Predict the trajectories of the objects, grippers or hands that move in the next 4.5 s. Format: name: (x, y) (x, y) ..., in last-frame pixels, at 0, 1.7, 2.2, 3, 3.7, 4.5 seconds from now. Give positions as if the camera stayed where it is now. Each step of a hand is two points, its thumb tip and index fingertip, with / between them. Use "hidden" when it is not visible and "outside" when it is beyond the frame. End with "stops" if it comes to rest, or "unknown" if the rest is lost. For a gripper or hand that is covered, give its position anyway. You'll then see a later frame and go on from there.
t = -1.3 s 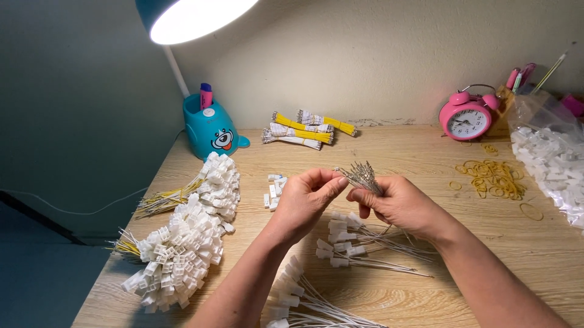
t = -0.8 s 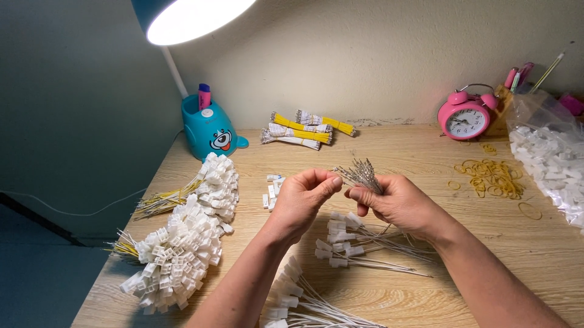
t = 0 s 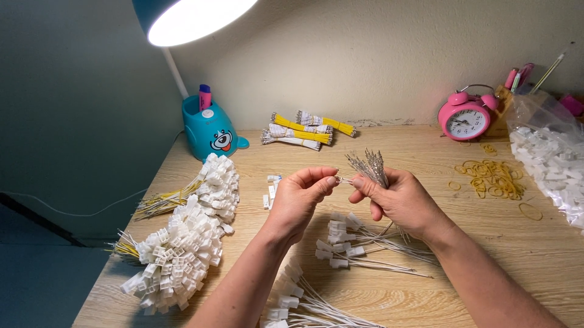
bundle of white wires with metal terminals: (381, 185) hidden hidden (399, 180) (378, 184) (377, 185)
small white plastic connector: hidden (305, 180) (326, 174) (322, 177) (325, 176) (335, 181)
left hand: (337, 178)/(335, 170) (314, 184)/(315, 177) (326, 180)/(324, 171) (319, 169)/(320, 161) (321, 175)/(322, 166) (330, 182)/(333, 170)

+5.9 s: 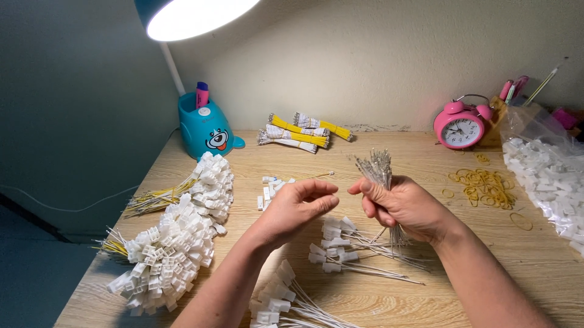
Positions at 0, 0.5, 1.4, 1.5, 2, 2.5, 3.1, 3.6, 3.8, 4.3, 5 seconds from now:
bundle of white wires with metal terminals: (385, 190) (365, 198) (371, 193) (371, 194) (375, 190) (375, 190) (373, 189) (373, 189) (372, 190) (371, 192) (367, 194)
small white plastic connector: hidden hidden hidden hidden hidden hidden (314, 175) (325, 181) (326, 182) (332, 187) (337, 190)
left hand: (338, 203)/(338, 192) (336, 181)/(336, 179) (332, 186)/(331, 185) (332, 187)/(331, 184) (298, 190)/(296, 178) (306, 197)/(302, 195) (311, 172)/(317, 162) (320, 180)/(320, 171) (322, 183)/(320, 172) (328, 184)/(326, 178) (331, 188)/(330, 182)
right hand: (361, 177)/(353, 191) (341, 194)/(339, 208) (344, 184)/(351, 201) (343, 186)/(352, 200) (352, 183)/(359, 192) (351, 185)/(358, 193) (350, 185)/(355, 193) (351, 187)/(358, 194) (351, 189)/(358, 194) (351, 192)/(358, 199) (347, 190)/(356, 201)

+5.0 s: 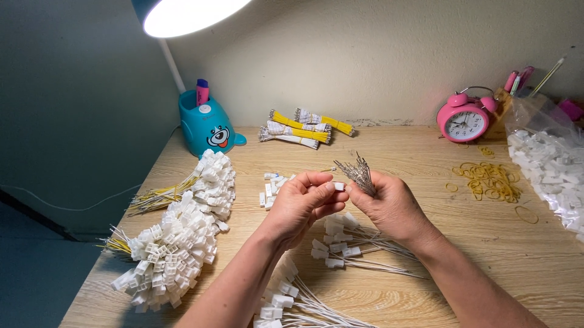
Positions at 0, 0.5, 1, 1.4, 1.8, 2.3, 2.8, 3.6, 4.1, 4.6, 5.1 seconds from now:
bundle of white wires with metal terminals: (370, 190) (423, 159) (451, 149) (432, 158) (400, 177) (388, 184) (384, 183) (381, 183) (380, 185) (377, 188) (374, 187)
small white plastic connector: (339, 186) (342, 214) (350, 220) stops
small white plastic connector: hidden hidden hidden hidden hidden (320, 186) (321, 186) (326, 181) (326, 184) (332, 188) (336, 188)
left hand: (333, 184)/(331, 178) (338, 214)/(339, 206) (326, 211)/(331, 204) (304, 202)/(298, 188) (301, 212)/(296, 205) (330, 200)/(323, 175) (323, 180)/(323, 170) (322, 182)/(328, 173) (322, 182)/(328, 173) (329, 189)/(334, 180) (332, 188)/(336, 180)
right hand: (349, 186)/(358, 196) (404, 139)/(394, 146) (433, 127)/(432, 140) (404, 143)/(407, 148) (369, 169)/(370, 176) (357, 180)/(360, 181) (355, 177)/(359, 183) (358, 179)/(372, 193) (358, 186)/(368, 196) (355, 193)/(358, 199) (350, 191)/(354, 193)

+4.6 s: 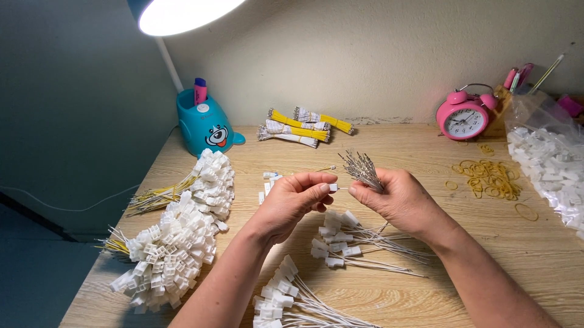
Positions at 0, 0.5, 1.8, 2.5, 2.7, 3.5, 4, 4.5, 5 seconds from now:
bundle of white wires with metal terminals: (376, 186) (373, 185) (370, 188) (459, 143) (448, 150) (432, 156) (385, 178) (368, 186) (373, 185)
small white plastic connector: (331, 187) (335, 186) (335, 186) (347, 216) (350, 218) hidden hidden hidden hidden
bunch of white wires with connectors: (348, 241) (348, 241) (348, 241) (348, 241) (348, 241) (368, 244) (346, 255) stops
left hand: (328, 188)/(334, 178) (332, 187)/(335, 178) (331, 186)/(336, 177) (335, 213)/(339, 211) (340, 228)/(344, 222) (367, 266)/(366, 225) (334, 190)/(333, 172) (334, 172)/(334, 169) (328, 171)/(331, 169)
right hand: (354, 191)/(358, 197) (350, 189)/(353, 191) (346, 189)/(350, 191) (445, 123)/(433, 126) (438, 127)/(428, 130) (421, 134)/(407, 132) (368, 160)/(356, 159) (343, 175)/(345, 194) (345, 176)/(346, 183)

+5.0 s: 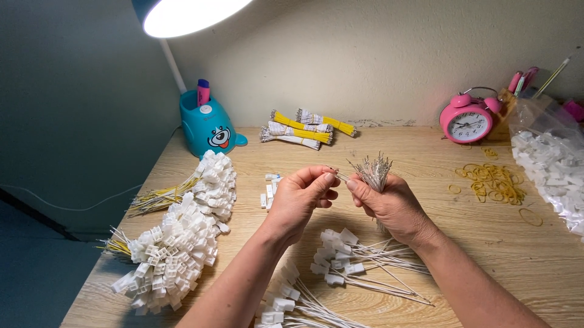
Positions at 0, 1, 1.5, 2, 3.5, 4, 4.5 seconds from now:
small white plastic connector: hidden hidden hidden (316, 187) (329, 181) stops
left hand: (332, 174)/(335, 172) (318, 178)/(318, 161) (298, 203)/(294, 197) (318, 180)/(317, 174) (326, 185)/(325, 172) stops
right hand: (349, 179)/(350, 187) (351, 179)/(359, 193) (359, 173)/(366, 185) (355, 176)/(365, 188) (356, 185)/(366, 193) stops

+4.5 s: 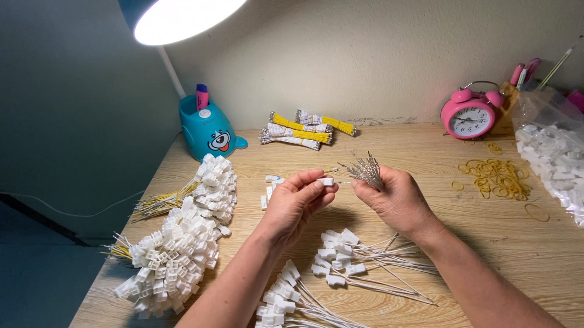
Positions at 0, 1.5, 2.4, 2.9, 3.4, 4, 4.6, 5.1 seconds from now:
bundle of white wires with metal terminals: (377, 185) (369, 190) (399, 175) (368, 197) (378, 192) (382, 187) (384, 187) (388, 182)
small white plastic connector: (326, 181) (337, 189) (350, 237) stops
small heap of loose white connectors: (268, 194) (268, 194) (268, 194) (268, 194) (268, 194) (284, 189) hidden hidden
left hand: (322, 183)/(323, 173) (333, 190)/(333, 181) (346, 236)/(345, 233) (342, 180)/(341, 177) (336, 183)/(336, 179) (291, 198)/(279, 172) (327, 201)/(307, 175) (354, 196)/(348, 176)
right hand: (355, 185)/(368, 194) (349, 192)/(357, 199) (380, 157)/(369, 160) (343, 189)/(345, 207) (348, 179)/(352, 192) (354, 176)/(361, 187) (355, 175)/(360, 185) (358, 171)/(364, 181)

